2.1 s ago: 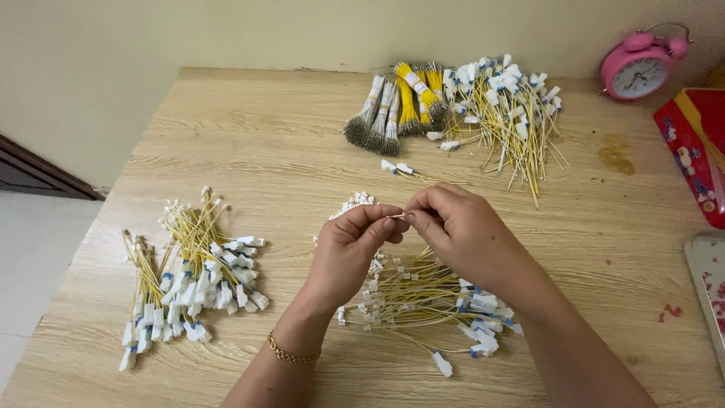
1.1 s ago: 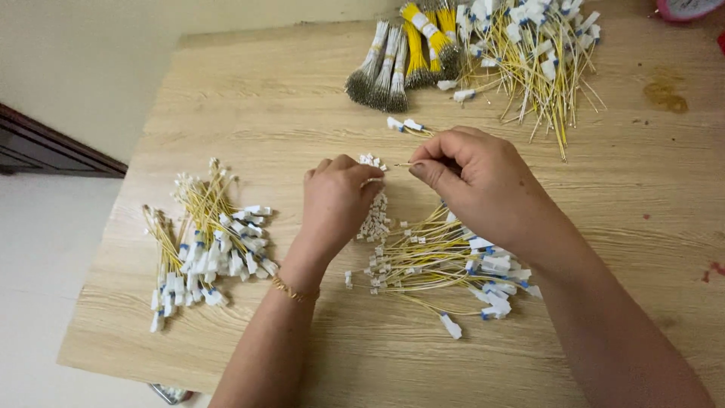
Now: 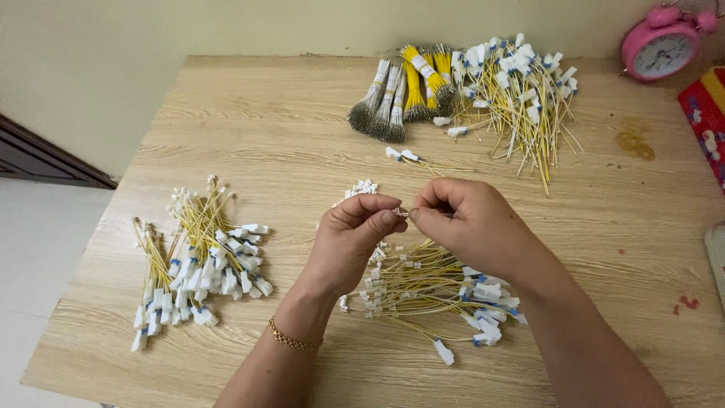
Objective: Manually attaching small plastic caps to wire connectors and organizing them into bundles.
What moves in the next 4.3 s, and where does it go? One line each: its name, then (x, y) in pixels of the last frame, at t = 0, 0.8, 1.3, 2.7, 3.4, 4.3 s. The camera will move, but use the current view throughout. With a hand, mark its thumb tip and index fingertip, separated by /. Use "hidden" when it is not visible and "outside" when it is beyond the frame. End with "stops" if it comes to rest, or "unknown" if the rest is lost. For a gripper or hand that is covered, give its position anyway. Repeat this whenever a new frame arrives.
yellow wire with white connector: (412, 213) (409, 213) (432, 218) hidden hidden hidden
yellow wire with white connector: (425, 163) (425, 163) (425, 163) (392, 171) (418, 190) (398, 188)
left hand: (392, 215)/(394, 203) (391, 218)/(393, 206) (396, 224)/(398, 212) (384, 184)/(388, 172) (401, 210)/(410, 208) (361, 189)/(382, 187)
right hand: (419, 219)/(420, 228) (419, 215)/(420, 228) (417, 225)/(421, 234) (397, 181)/(407, 183) (431, 172)/(431, 183) (410, 197)/(404, 196)

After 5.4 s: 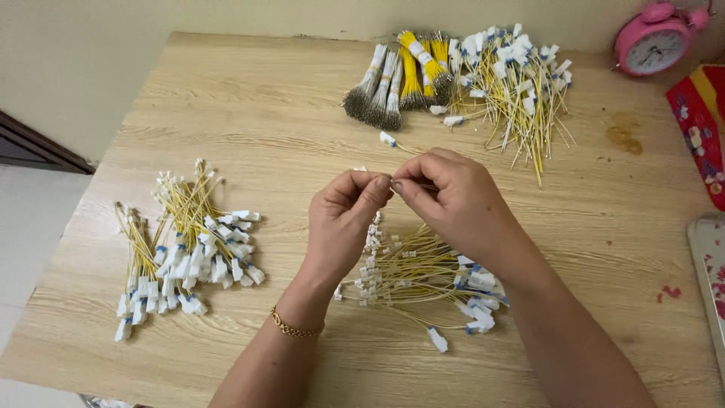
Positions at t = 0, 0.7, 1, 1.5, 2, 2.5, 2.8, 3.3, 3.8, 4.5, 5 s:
yellow wire with white connector: (417, 184) (413, 182) (441, 171) (439, 175) (421, 196) (415, 193) (416, 197) (414, 200) hidden hidden hidden
yellow wire with white connector: (406, 148) (406, 148) (406, 148) (406, 148) (406, 148) (406, 148) (406, 148) (406, 148) (406, 148) (364, 171) (418, 193)
left hand: (384, 180)/(389, 180) (384, 190)/(388, 180) (357, 176)/(353, 167) (362, 177)/(356, 174) (366, 191)/(365, 180) (365, 190)/(377, 186) (368, 190)/(379, 185) (378, 199)/(385, 193) (390, 223)/(394, 224) (364, 170)/(370, 157) (399, 210)/(412, 213)
right hand: (401, 187)/(399, 189) (410, 191)/(410, 196) (418, 173)/(419, 182) (421, 178)/(419, 185) (398, 203)/(403, 212) (396, 197)/(403, 208) (399, 200)/(405, 210) (396, 204)/(403, 213) (416, 195)/(420, 202) (394, 186)/(404, 191) (417, 170)/(407, 181)

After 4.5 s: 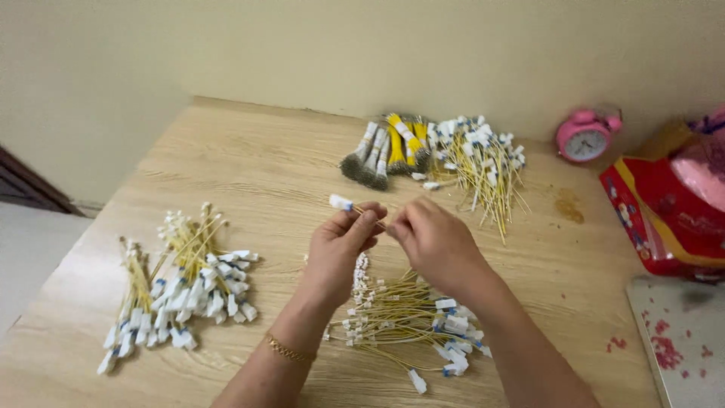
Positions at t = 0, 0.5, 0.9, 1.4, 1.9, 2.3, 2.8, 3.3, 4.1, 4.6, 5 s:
yellow wire with white connector: (369, 216) (416, 234) (415, 226) (393, 242) (392, 241) (403, 245) (429, 232) (429, 229) (406, 241) (399, 248) (399, 246)
left hand: (371, 215)/(374, 206) (401, 247)/(410, 251) (381, 240)/(388, 242) (381, 247)/(382, 243) (375, 242)/(378, 236) (381, 234)/(383, 238) (367, 227)/(358, 224) (356, 229)/(358, 227) (386, 237)/(380, 225) (389, 255)/(386, 240) (385, 248)/(385, 245)
right hand: (395, 230)/(402, 235) (417, 215)/(408, 224) (433, 203)/(451, 173) (393, 246)/(390, 246) (399, 245)/(394, 251) (393, 250)/(394, 250) (418, 234)/(417, 239) (420, 232)/(417, 237) (412, 248)/(410, 254) (408, 254)/(405, 262) (407, 251)/(404, 258)

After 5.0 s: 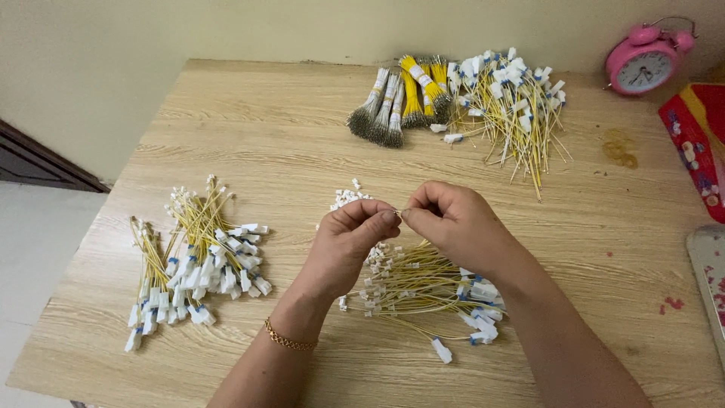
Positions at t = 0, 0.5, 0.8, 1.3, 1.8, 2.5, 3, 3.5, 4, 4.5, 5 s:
yellow wire with white connector: (406, 213) (415, 211) (405, 211) (405, 210) (409, 216) (418, 217) (423, 217) (414, 215) stops
left hand: (390, 216)/(391, 212) (387, 209)/(389, 210) (384, 207)/(384, 209) (382, 207)/(387, 200) (386, 214)/(393, 205) (390, 215)/(396, 208) (386, 213)/(392, 204) (393, 215)/(397, 208) (387, 211)/(391, 205) (391, 213)/(394, 204) (391, 213)/(389, 197)

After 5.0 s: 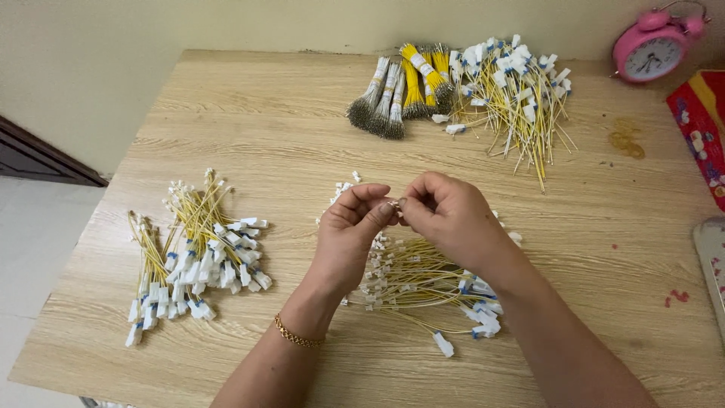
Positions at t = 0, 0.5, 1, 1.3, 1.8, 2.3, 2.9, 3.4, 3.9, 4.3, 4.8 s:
yellow wire with white connector: (408, 205) (407, 208) (414, 205) (418, 206) (410, 206) (410, 202) (419, 206) (409, 204) (401, 201) (397, 200) (389, 215)
small white plastic cap: (393, 204) (392, 204) (391, 205) (391, 204) (390, 204) (390, 204) (393, 205) (393, 206) (388, 200) (382, 199) (379, 198)
left hand: (388, 206)/(385, 190) (386, 207)/(380, 189) (385, 208)/(380, 189) (385, 206)/(378, 189) (386, 205)/(379, 189) (384, 207)/(377, 190) (387, 208)/(380, 191) (389, 209)/(382, 194) (383, 204)/(373, 186) (374, 200)/(367, 187) (370, 200)/(365, 187)
right hand: (404, 205)/(407, 212) (414, 203)/(416, 205) (411, 209)/(412, 213) (407, 210)/(408, 213) (406, 209)/(407, 214) (412, 208)/(413, 211) (408, 211)/(408, 214) (407, 209)/(413, 219) (403, 203)/(400, 211) (397, 200)/(400, 200) (389, 220)/(387, 220)

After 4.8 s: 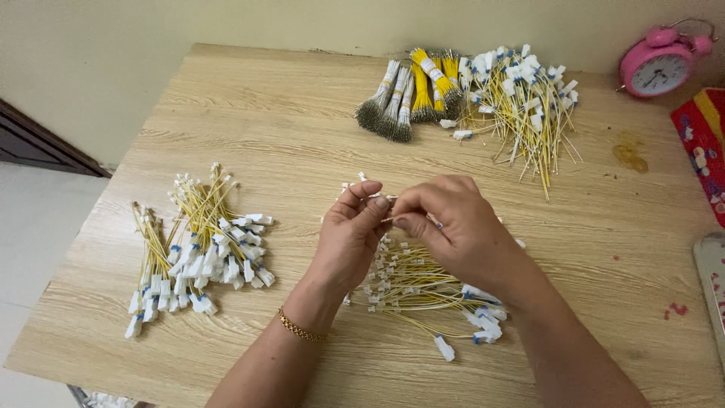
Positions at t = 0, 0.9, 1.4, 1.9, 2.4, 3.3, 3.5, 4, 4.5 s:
yellow wire with white connector: (399, 215) (409, 206) (413, 211) (414, 212) hidden hidden hidden hidden hidden
bunch of capped yellow wires: (429, 284) (429, 284) (429, 284) (429, 284) (429, 284) (436, 297) (452, 283) (492, 255) (488, 266)
pile of small white plastic caps: (383, 243) (383, 243) (383, 243) (383, 243) (383, 243) (383, 243) (383, 243) (357, 220) (349, 158)
small white plastic cap: (389, 198) (396, 204) (400, 210) (400, 210) hidden hidden hidden hidden hidden
left hand: (380, 201)/(375, 187) (390, 206)/(384, 191) (398, 213)/(390, 197) (396, 210)/(388, 195) (396, 231)/(392, 213) (339, 236)/(343, 216) (337, 236)/(330, 204) (411, 304)/(396, 226) (379, 168)/(366, 141)
right hand: (401, 221)/(398, 220) (412, 207)/(421, 211) (410, 214)/(424, 219) (408, 212)/(418, 216) (414, 221)/(422, 190) (427, 304)/(428, 284) (423, 307)/(431, 266) (472, 260)/(470, 246) (467, 277)/(463, 254)

